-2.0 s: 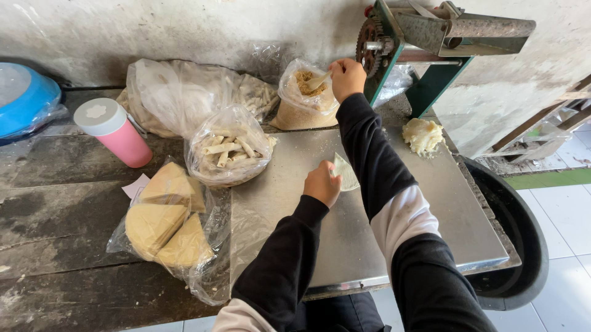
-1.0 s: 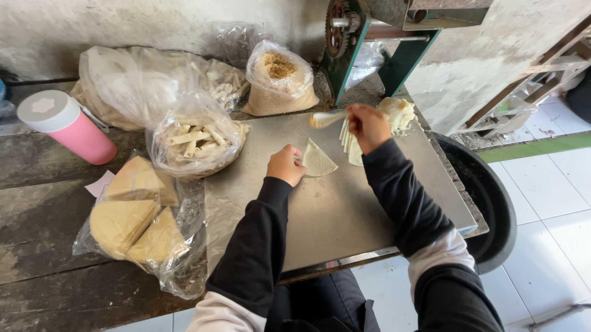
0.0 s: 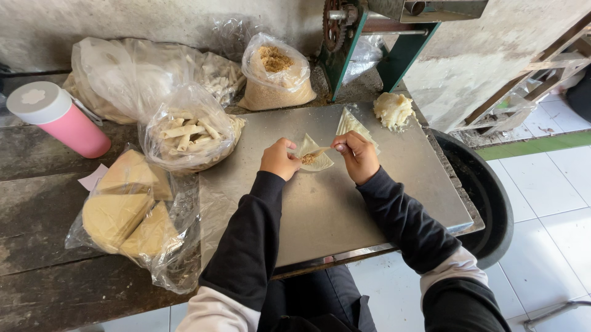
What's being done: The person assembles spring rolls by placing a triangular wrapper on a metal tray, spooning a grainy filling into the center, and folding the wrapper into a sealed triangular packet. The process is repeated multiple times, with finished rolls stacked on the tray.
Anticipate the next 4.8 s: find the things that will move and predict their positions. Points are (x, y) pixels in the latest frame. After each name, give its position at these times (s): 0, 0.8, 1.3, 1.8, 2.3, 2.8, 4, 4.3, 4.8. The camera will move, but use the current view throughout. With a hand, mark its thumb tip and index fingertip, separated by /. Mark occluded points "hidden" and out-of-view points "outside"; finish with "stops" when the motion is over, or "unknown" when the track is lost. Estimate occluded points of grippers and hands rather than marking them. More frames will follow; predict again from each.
small cream plastic spoon: (319, 152) (329, 155) (333, 101) (291, 54) stops
left hand: (297, 161)/(293, 148) (300, 160)/(301, 144) (302, 160)/(298, 141) (299, 157)/(298, 138) (306, 159)/(302, 147) (309, 158)/(307, 158) (310, 172)/(305, 162) (305, 160)/(304, 160) (309, 169)/(305, 165)
right hand: (338, 143)/(335, 145) (353, 153)/(350, 153) (354, 103)/(351, 103) (300, 41)/(300, 37) (329, 160)/(336, 158) (330, 163)/(340, 162) (317, 162)/(315, 156) (316, 173)/(313, 161) (316, 168)/(313, 161)

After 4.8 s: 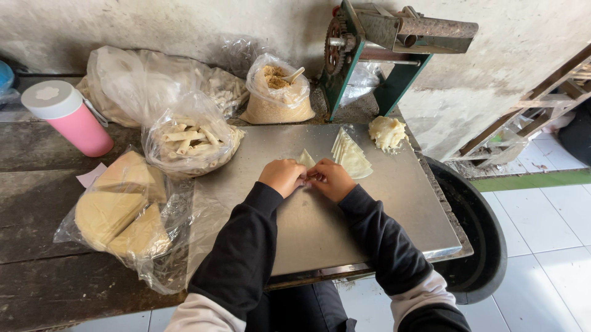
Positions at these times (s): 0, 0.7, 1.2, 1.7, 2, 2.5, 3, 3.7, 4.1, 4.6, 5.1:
triangular spring roll wrapper: (307, 163) (307, 162) (306, 164) (307, 163) (306, 162) (306, 162) (307, 163) (307, 167) (302, 160) (297, 144) hidden
left hand: (303, 182)/(300, 178) (301, 169)/(298, 169) (301, 167)/(298, 164) (303, 175)/(300, 174) (300, 168)/(300, 166) (302, 169)/(301, 167) (303, 164)/(300, 164) (301, 169)/(296, 170) (292, 147)/(284, 131) (302, 143)/(295, 137) (211, 119)/(199, 109)
right hand: (311, 182)/(308, 175) (309, 175)/(311, 171) (306, 170)/(313, 170) (307, 172)/(316, 167) (307, 170)/(313, 166) (313, 168)/(313, 165) (312, 164)/(316, 161) (313, 166)/(317, 164) (302, 148)/(315, 145) (333, 116)/(338, 122) (346, 137)/(354, 137)

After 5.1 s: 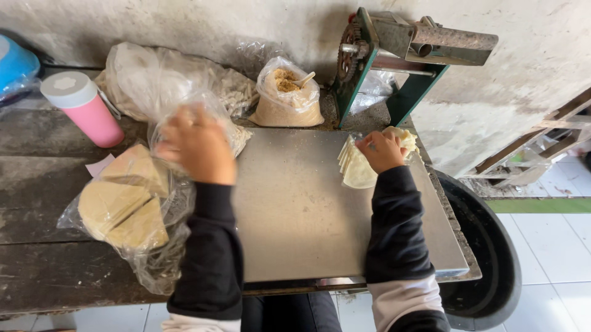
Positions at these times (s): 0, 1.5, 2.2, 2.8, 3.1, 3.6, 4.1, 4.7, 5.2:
small cream plastic spoon: (304, 80) (304, 80) (304, 80) (297, 69) (298, 74) (323, 78) (330, 162) (318, 169) (316, 171)
triangular spring roll wrapper: hidden (341, 131) (315, 171) stops
left hand: (220, 121)/(208, 111) (291, 152)/(292, 150) (303, 169)/(296, 161) (299, 168)/(297, 159) (299, 169)/(296, 158) (297, 171)/(298, 162) (294, 174)/(294, 162) stops
right hand: (357, 146)/(365, 146) (340, 133)/(345, 133) (320, 96)/(334, 85) (307, 50)/(306, 61) (312, 57)/(305, 69) (354, 71)/(340, 75) (358, 149)/(346, 155) (338, 160)/(331, 165) (337, 167)/(331, 169)

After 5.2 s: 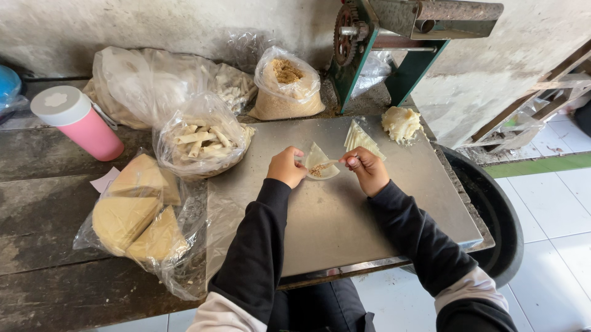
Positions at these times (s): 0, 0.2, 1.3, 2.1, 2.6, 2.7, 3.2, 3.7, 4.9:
small cream plastic spoon: (327, 164) (329, 165) (333, 69) (298, 65) stops
left hand: (303, 169)/(300, 155) (303, 169)/(300, 155) (300, 162)/(302, 154) (313, 168)/(306, 153) (317, 168)/(307, 153) (317, 168)/(307, 153) (311, 171)/(313, 163) (317, 170)/(313, 168) (315, 167)/(313, 164)
right hand: (349, 158)/(342, 161) (350, 162)/(346, 164) (363, 58)/(348, 66) (349, 163)/(334, 153) (335, 167)/(332, 164) (331, 167)/(328, 163) (327, 170)/(323, 167) (324, 181)/(322, 170) (320, 169)/(322, 165)

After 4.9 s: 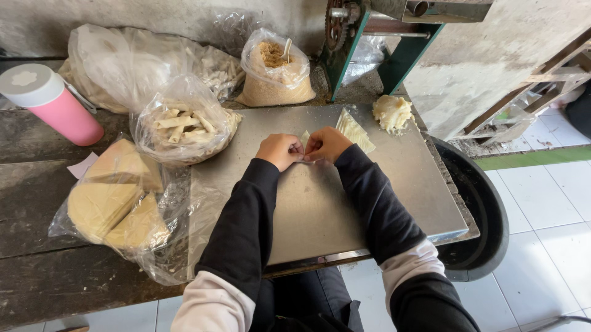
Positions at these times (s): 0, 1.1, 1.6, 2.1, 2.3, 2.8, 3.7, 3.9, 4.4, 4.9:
triangular spring roll wrapper: (305, 148) (305, 147) (305, 144) (305, 148) (305, 149) (303, 137) (182, 75) hidden hidden hidden
triangular spring roll wrapper: hidden hidden hidden hidden hidden hidden hidden hidden (351, 129) (369, 107)
left hand: (302, 156)/(300, 153) (302, 157)/(297, 154) (302, 146)/(297, 144) (301, 150)/(298, 151) (300, 148)/(290, 143) (295, 112)/(289, 108) (179, 87)/(174, 89) (191, 96)/(170, 90) (342, 154)/(344, 151) (331, 146)/(342, 138)
right hand: (307, 159)/(309, 154) (310, 158)/(313, 153) (307, 145)/(313, 142) (309, 151)/(313, 147) (310, 150)/(316, 143) (305, 110)/(317, 111) (358, 101)/(364, 104) (356, 110)/(363, 110) (351, 160)/(354, 145) (382, 100)/(383, 98)

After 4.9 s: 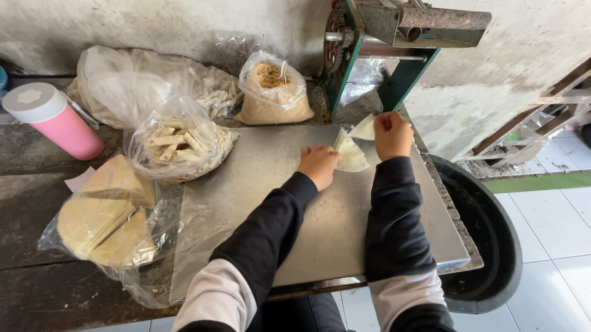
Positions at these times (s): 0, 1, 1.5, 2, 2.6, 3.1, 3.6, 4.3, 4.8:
small cream plastic spoon: (283, 72) (283, 72) (283, 72) (276, 70) (298, 68) (313, 156) (305, 166) (304, 171) (323, 150)
triangular spring roll wrapper: (364, 129) (296, 160) (299, 167) stops
left hand: (325, 167)/(338, 159) (287, 159)/(284, 162) (283, 169)/(281, 157) (290, 166)/(282, 159) (287, 167)/(281, 160) (283, 172)/(281, 162) (282, 174)/(279, 161) (282, 172)/(279, 160) (279, 164)/(281, 160)
right hand: (378, 122)/(378, 120) (296, 168)/(296, 166) (277, 69)/(290, 58) (284, 48)/(283, 57) (324, 60)/(314, 63) (337, 142)/(327, 147) (324, 157)/(316, 162) (321, 173)/(317, 173) (338, 148)/(333, 149)

